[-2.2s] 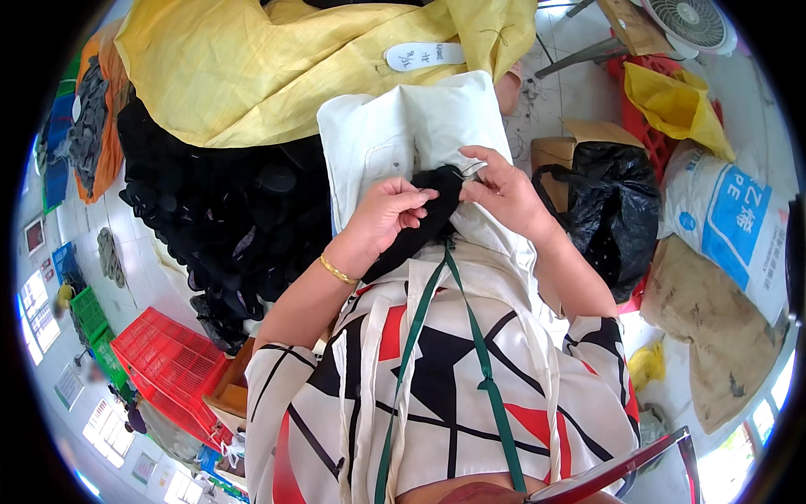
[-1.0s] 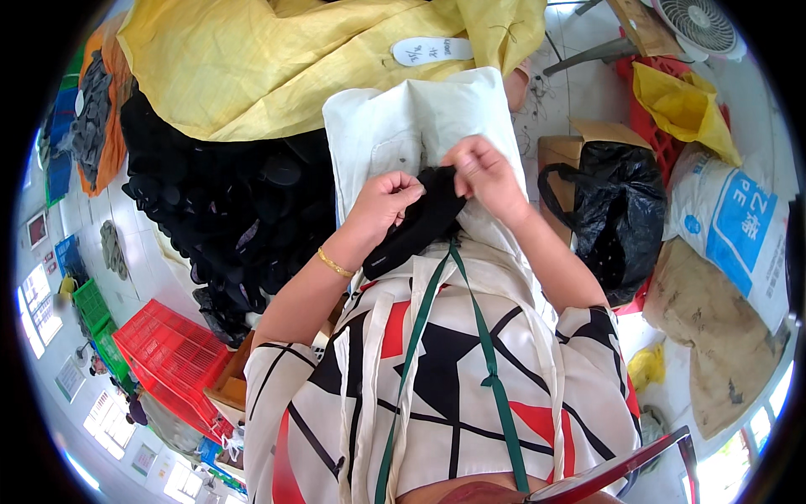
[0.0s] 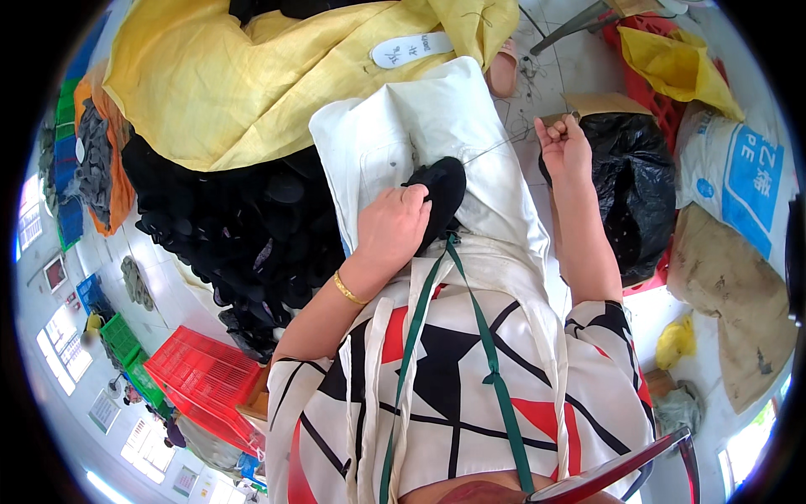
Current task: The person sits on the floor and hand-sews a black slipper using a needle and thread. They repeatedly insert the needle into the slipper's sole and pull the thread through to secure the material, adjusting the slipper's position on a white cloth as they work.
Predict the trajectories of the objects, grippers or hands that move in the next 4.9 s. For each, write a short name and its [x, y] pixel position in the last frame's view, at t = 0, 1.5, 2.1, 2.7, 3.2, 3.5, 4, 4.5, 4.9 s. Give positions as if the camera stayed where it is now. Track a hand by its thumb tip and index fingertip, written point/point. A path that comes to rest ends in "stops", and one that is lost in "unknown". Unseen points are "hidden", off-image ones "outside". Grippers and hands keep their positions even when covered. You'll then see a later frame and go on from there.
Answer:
black slipper: [435, 202] [418, 222] [423, 219] [418, 227] [417, 227] [419, 224] [429, 207] [371, 199] [370, 212]
needle with black thread: [506, 142] [456, 124] [458, 122] [454, 123] [455, 123] [461, 120] [472, 113] [405, 195] [395, 180]
small thread snips: [447, 236] [447, 236] [467, 226] [445, 186] [443, 187] [436, 229] stops
left hand: [428, 203]/[421, 199] [422, 176]/[423, 179] [424, 173]/[426, 176] [426, 175]/[427, 179] [427, 174]/[428, 179] [424, 174]/[426, 177] [438, 210]/[426, 211] [378, 233]/[382, 225] [396, 252]/[386, 243]
right hand: [568, 114]/[565, 122] [462, 172]/[462, 167] [465, 241]/[478, 228] [447, 192]/[458, 185] [442, 198]/[457, 190] [458, 197]/[464, 181] [509, 156]/[502, 142] [402, 210]/[410, 192] [392, 229]/[413, 220]

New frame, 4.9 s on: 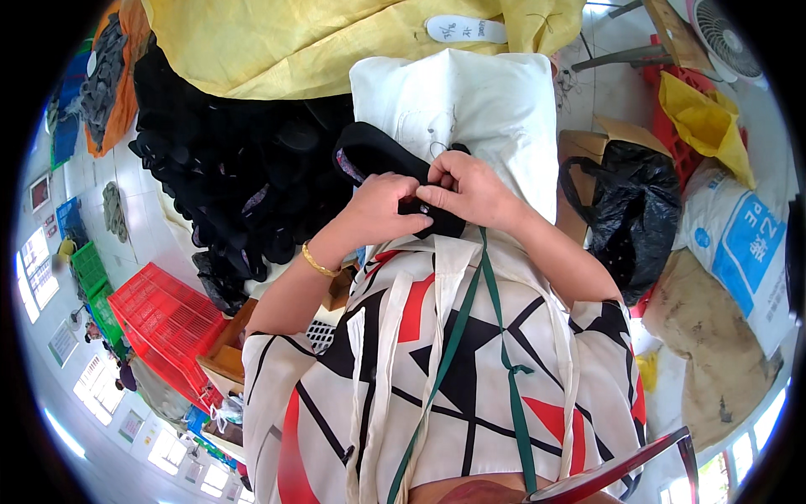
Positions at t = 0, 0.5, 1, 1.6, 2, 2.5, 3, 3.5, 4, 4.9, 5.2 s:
black slipper: [401, 170] [399, 167] [401, 167] [416, 144] [431, 137] outside hidden hidden hidden hidden hidden
needle with black thread: [437, 145] [437, 158] [441, 164] [488, 110] [480, 86] [465, 50] [438, 91] [459, 109] [436, 93] [424, 120] [425, 113]
small black bow: hidden hidden hidden hidden hidden hidden hidden [443, 158] [430, 149] [426, 190] [426, 191]
left hand: [417, 219]/[408, 207] [421, 212]/[403, 202] [421, 208]/[403, 203] [412, 161]/[410, 155] [428, 149]/[427, 148] [377, 153]/[375, 142] [423, 144]/[423, 139] [440, 153]/[431, 149] [423, 154]/[421, 143] [405, 188]/[420, 177] [409, 189]/[423, 179]
right hand: [422, 193]/[444, 189] [434, 196]/[448, 200] [438, 191]/[448, 197] [484, 128]/[485, 125] [481, 125]/[485, 139] outside/[458, 7] [499, 112]/[490, 96] [520, 143]/[512, 138] [451, 159]/[452, 151] [465, 187]/[457, 183] [466, 189]/[450, 182]

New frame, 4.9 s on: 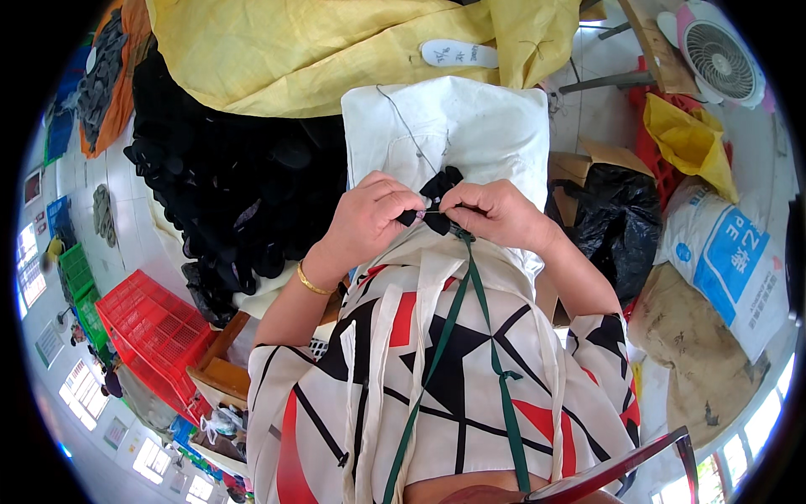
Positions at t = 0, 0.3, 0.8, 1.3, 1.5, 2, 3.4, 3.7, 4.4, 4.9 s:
needle with black thread: [419, 151] [420, 144] [416, 152] [411, 151] [411, 150] [404, 149] [502, 157] [420, 173] [439, 166] [478, 167]
small black bow: [419, 218] [419, 219] [420, 225] [423, 231] [422, 226] [414, 222] [417, 203] [418, 210] [468, 181] [519, 163]
left hand: [400, 215]/[415, 206] [404, 217]/[417, 208] [412, 224]/[419, 216] [421, 234]/[424, 224] [425, 240]/[423, 227] [421, 231]/[418, 221] [420, 215]/[413, 209] [423, 223]/[425, 220] [348, 235]/[350, 240] [350, 237]/[348, 242]
right hand: [455, 215]/[448, 211] [456, 217]/[442, 211] [446, 221]/[439, 220] [439, 228]/[434, 227] [437, 223]/[427, 211] [431, 218]/[430, 209] [570, 135]/[565, 135] [440, 212]/[436, 209] [482, 176]/[476, 177] [535, 164]/[527, 165]

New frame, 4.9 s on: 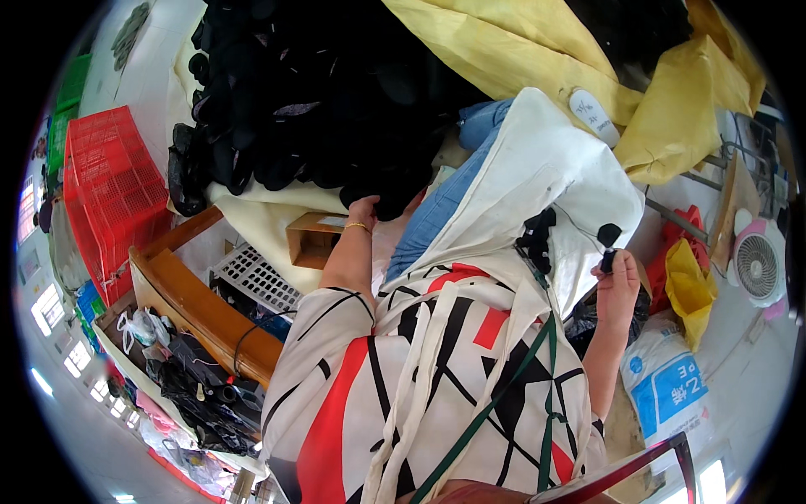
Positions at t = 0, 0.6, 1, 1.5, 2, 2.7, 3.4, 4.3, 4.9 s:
black slipper: [388, 189] [436, 88] [600, 91] [504, 188] [522, 190] [511, 184] [519, 187] stops
needle with black thread: [576, 227] [595, 226] [612, 252] [616, 238] [568, 194] [541, 203] [538, 205] [531, 207] [531, 203]
small black bow: [608, 247] [628, 252] [643, 290] [597, 226] [515, 214] [506, 211] [513, 216] stops
left hand: [379, 194]/[375, 197] [431, 93]/[424, 97] [566, 106]/[576, 103] [476, 228]/[489, 202] [527, 205]/[525, 199] [511, 207]/[513, 192] [521, 194]/[519, 192] [524, 200]/[516, 208] [523, 190]/[517, 200]
right hand: [619, 257]/[613, 252] [634, 262]/[627, 260] [644, 300]/[640, 296] [605, 239]/[597, 237] [526, 230]/[525, 221] [546, 217]/[543, 209] [544, 219]/[541, 212] [534, 219]/[535, 212] [530, 212]/[539, 206]

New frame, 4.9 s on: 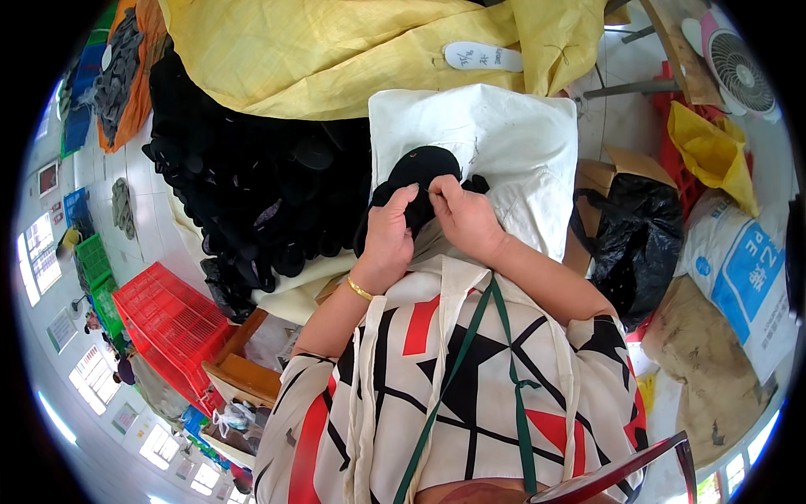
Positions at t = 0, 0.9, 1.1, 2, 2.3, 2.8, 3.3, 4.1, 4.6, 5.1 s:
black slipper: [408, 189] [400, 203] [397, 207] [459, 173] stops
needle with black thread: [429, 190] hidden hidden [543, 208] [541, 206] [547, 202] [539, 196] [528, 200] stops
small black bow: [417, 213] [415, 212] [415, 212] [459, 190] [462, 186] [459, 196] [446, 204] [454, 207] [453, 208] [464, 210]
left hand: [412, 186]/[414, 197] [432, 203]/[433, 186] [442, 213]/[442, 202] [460, 208]/[455, 193] [466, 204]/[460, 188] [461, 207]/[463, 189] [450, 201]/[452, 196] [447, 201]/[453, 203] [447, 201]/[453, 203] [457, 211]/[458, 205]
right hand: [435, 199]/[437, 188] [442, 194]/[446, 175] [439, 196]/[441, 185] [643, 196]/[639, 200] [652, 204]/[648, 208] [661, 219]/[658, 224] [640, 214]/[638, 216] [475, 223]/[471, 215] [475, 223]/[471, 215] [474, 222]/[474, 227]

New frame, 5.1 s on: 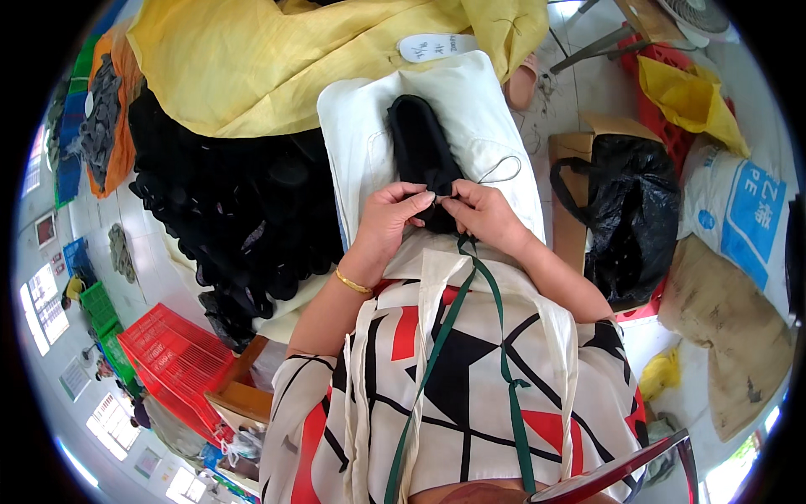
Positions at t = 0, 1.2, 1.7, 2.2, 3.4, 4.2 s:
black slipper: [424, 160] [426, 162] [423, 162] [409, 172] stops
needle with black thread: [499, 170] [498, 172] [467, 183] [433, 194] [524, 204] [481, 187]
small black bow: [433, 193] [445, 193] [437, 195] [411, 204] [427, 225] [425, 228]
left hand: [426, 194]/[427, 189] [438, 196]/[437, 192] [443, 202]/[441, 200] [418, 209]/[413, 205] [417, 234]/[419, 225] [413, 243]/[420, 232]
right hand: [446, 203]/[448, 208] [448, 201]/[447, 193] [444, 169]/[447, 174] [428, 180]/[429, 190] [660, 173]/[653, 174] [444, 223]/[437, 217]

